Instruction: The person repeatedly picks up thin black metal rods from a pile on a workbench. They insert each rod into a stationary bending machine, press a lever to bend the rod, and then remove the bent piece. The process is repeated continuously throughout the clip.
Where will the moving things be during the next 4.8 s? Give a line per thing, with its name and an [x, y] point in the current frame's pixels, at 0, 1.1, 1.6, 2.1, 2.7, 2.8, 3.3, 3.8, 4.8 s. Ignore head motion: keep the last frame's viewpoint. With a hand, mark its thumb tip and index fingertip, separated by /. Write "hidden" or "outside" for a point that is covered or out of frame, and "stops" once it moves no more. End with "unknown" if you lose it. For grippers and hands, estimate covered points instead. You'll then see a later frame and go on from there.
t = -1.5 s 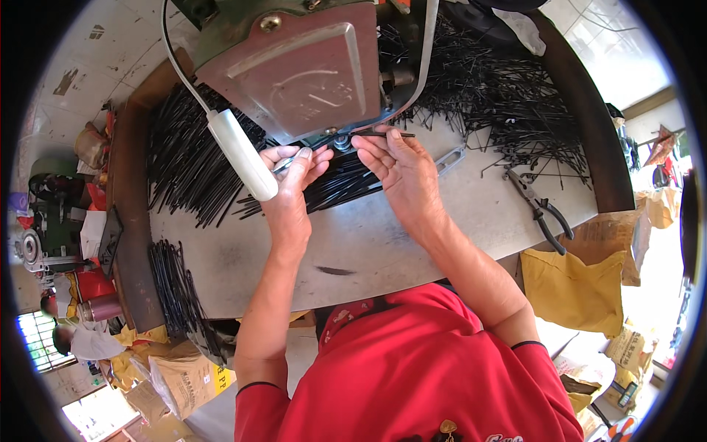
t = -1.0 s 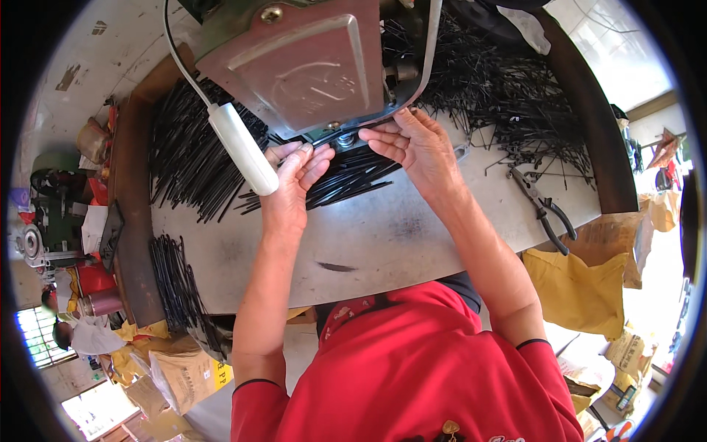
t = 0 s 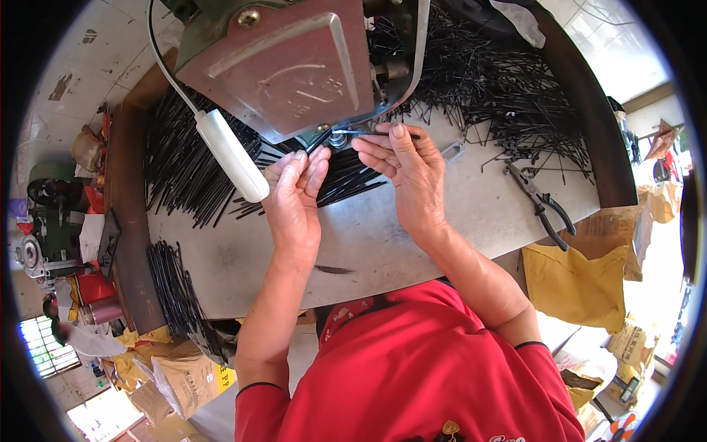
hinged black metal rib assembly: [319, 140] [319, 144] [321, 142] [321, 138] [316, 135] [314, 135] [293, 224] [333, 217] [330, 215]
long thin black wire rod: hidden hidden hidden hidden hidden hidden hidden [388, 165] [387, 219]
left hand: [298, 156]/[294, 155] [298, 158]/[293, 156] [302, 156]/[298, 155] [299, 153]/[297, 152] [293, 145]/[288, 137] [283, 145]/[279, 136] [263, 150]/[272, 146] [327, 150]/[324, 146] [331, 144]/[329, 137]
right hand: [402, 126]/[384, 130] [397, 121]/[381, 130] [402, 120]/[385, 128] [402, 117]/[385, 125] [402, 105]/[391, 107] [399, 110]/[388, 113] [524, 158]/[522, 151] [384, 169]/[387, 167] [350, 140]/[346, 150]

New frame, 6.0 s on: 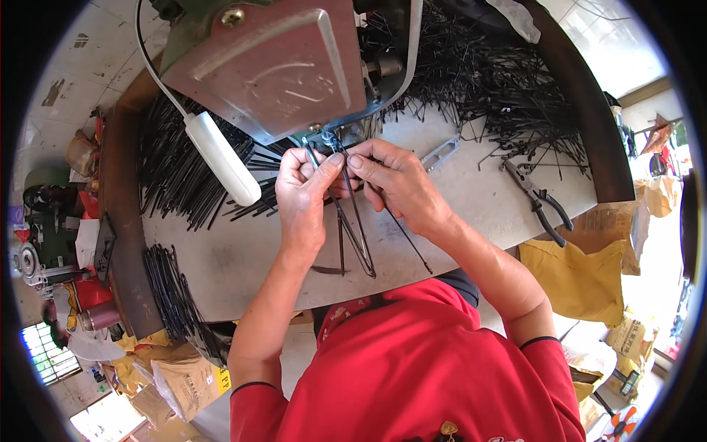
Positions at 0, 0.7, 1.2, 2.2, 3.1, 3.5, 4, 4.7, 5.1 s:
hinged black metal rib assembly: [349, 219] [345, 216] [358, 210] [353, 213] [340, 214] [292, 248] [195, 266] stops
long thin black wire rod: [394, 219] [387, 213] [384, 209] [383, 211] [368, 217] hidden hidden hidden hidden
left hand: [337, 155]/[323, 160] [332, 149]/[317, 155] [341, 149]/[323, 158] [331, 145]/[314, 153] [321, 146]/[307, 152] [279, 166]/[267, 170] [285, 221]/[281, 206] [346, 214]/[348, 197] [335, 218]/[337, 202]
right hand: [356, 161]/[349, 170] [352, 154]/[343, 161] [358, 153]/[349, 158] [349, 146]/[339, 157] [342, 151]/[335, 164] [352, 161]/[348, 165] [434, 125]/[446, 128] [444, 214]/[443, 208] [434, 208]/[437, 201]

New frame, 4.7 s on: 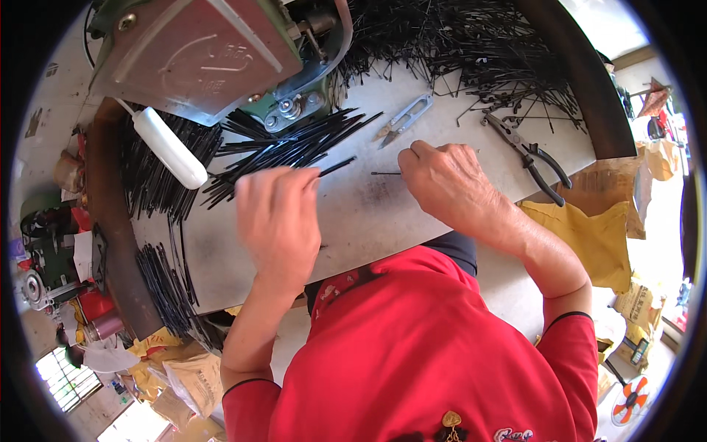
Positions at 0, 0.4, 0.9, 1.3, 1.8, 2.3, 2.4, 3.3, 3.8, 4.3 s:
thin black hooked wire: [400, 173] [399, 165] [372, 164] [380, 165] [392, 165] [331, 180] [321, 137] [309, 122] stops
short black metal rod: [329, 170] [331, 176] [329, 182] [325, 184] [318, 186] stops
short black metal rod: hidden hidden hidden hidden [333, 191] [253, 153] [259, 139] [282, 134] stops
left hand: [315, 187]/[313, 168] [308, 193]/[308, 176] [310, 184]/[301, 176] [306, 212]/[297, 192] [325, 200]/[326, 190] [259, 159]/[255, 139] [260, 137]/[255, 118] [278, 127]/[283, 110] stops
right hand: [425, 177]/[423, 170] [412, 171]/[415, 163] [368, 174]/[374, 170] [371, 177]/[368, 176] [388, 173]/[378, 164] [333, 187]/[323, 180] [324, 147]/[318, 140] [317, 132]/[315, 118] [318, 133]/[314, 116] [327, 140]/[312, 113]

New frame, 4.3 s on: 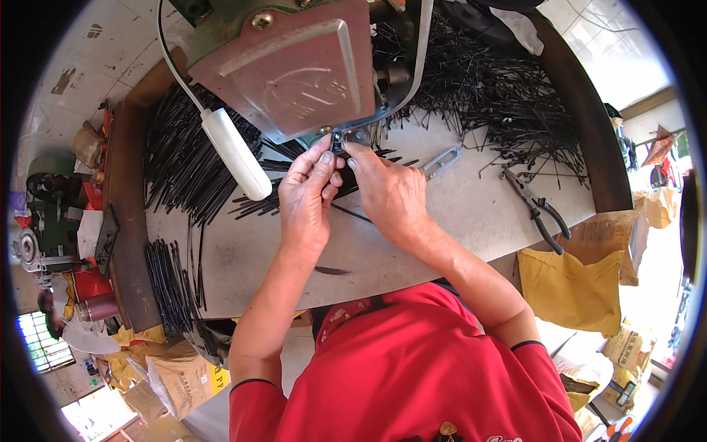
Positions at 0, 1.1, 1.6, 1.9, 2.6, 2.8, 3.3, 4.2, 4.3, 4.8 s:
thin black hooked wire: [352, 155] [394, 187] [348, 264] [372, 194] [349, 157] [350, 157] [347, 161] [347, 157] [347, 157] hidden
short black metal rod: [329, 162] [393, 180] [367, 264] [390, 204] [361, 169] [362, 169] [356, 169] [358, 168] [359, 168] [367, 175]
long black metal rod: hidden hidden hidden [254, 160] [328, 206] [328, 206] [333, 206] [325, 213] stops
left hand: [329, 156]/[329, 139] [330, 183]/[330, 171] [238, 167]/[235, 157] [265, 155]/[269, 142] [326, 156]/[325, 141] stops
right hand: [365, 175]/[357, 148] [401, 184]/[394, 175] [377, 268]/[354, 252] [378, 203]/[377, 203] [354, 153]/[346, 153] [353, 154]/[345, 153] [349, 157]/[343, 153] [351, 157]/[347, 162] [350, 157]/[346, 162] [345, 150]/[348, 161]

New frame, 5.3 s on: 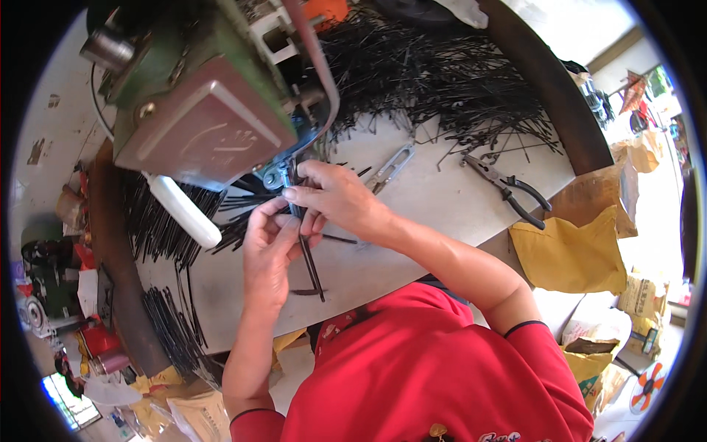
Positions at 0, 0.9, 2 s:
short black metal rod: [294, 193] [326, 155] [326, 150]
long black metal rod: [306, 250] [245, 202] [253, 190]
left hand: [293, 215]/[288, 199] [251, 205]/[244, 193] [256, 184]/[248, 184]
right hand: [289, 191]/[297, 198] [329, 148]/[327, 152] [336, 140]/[325, 147]

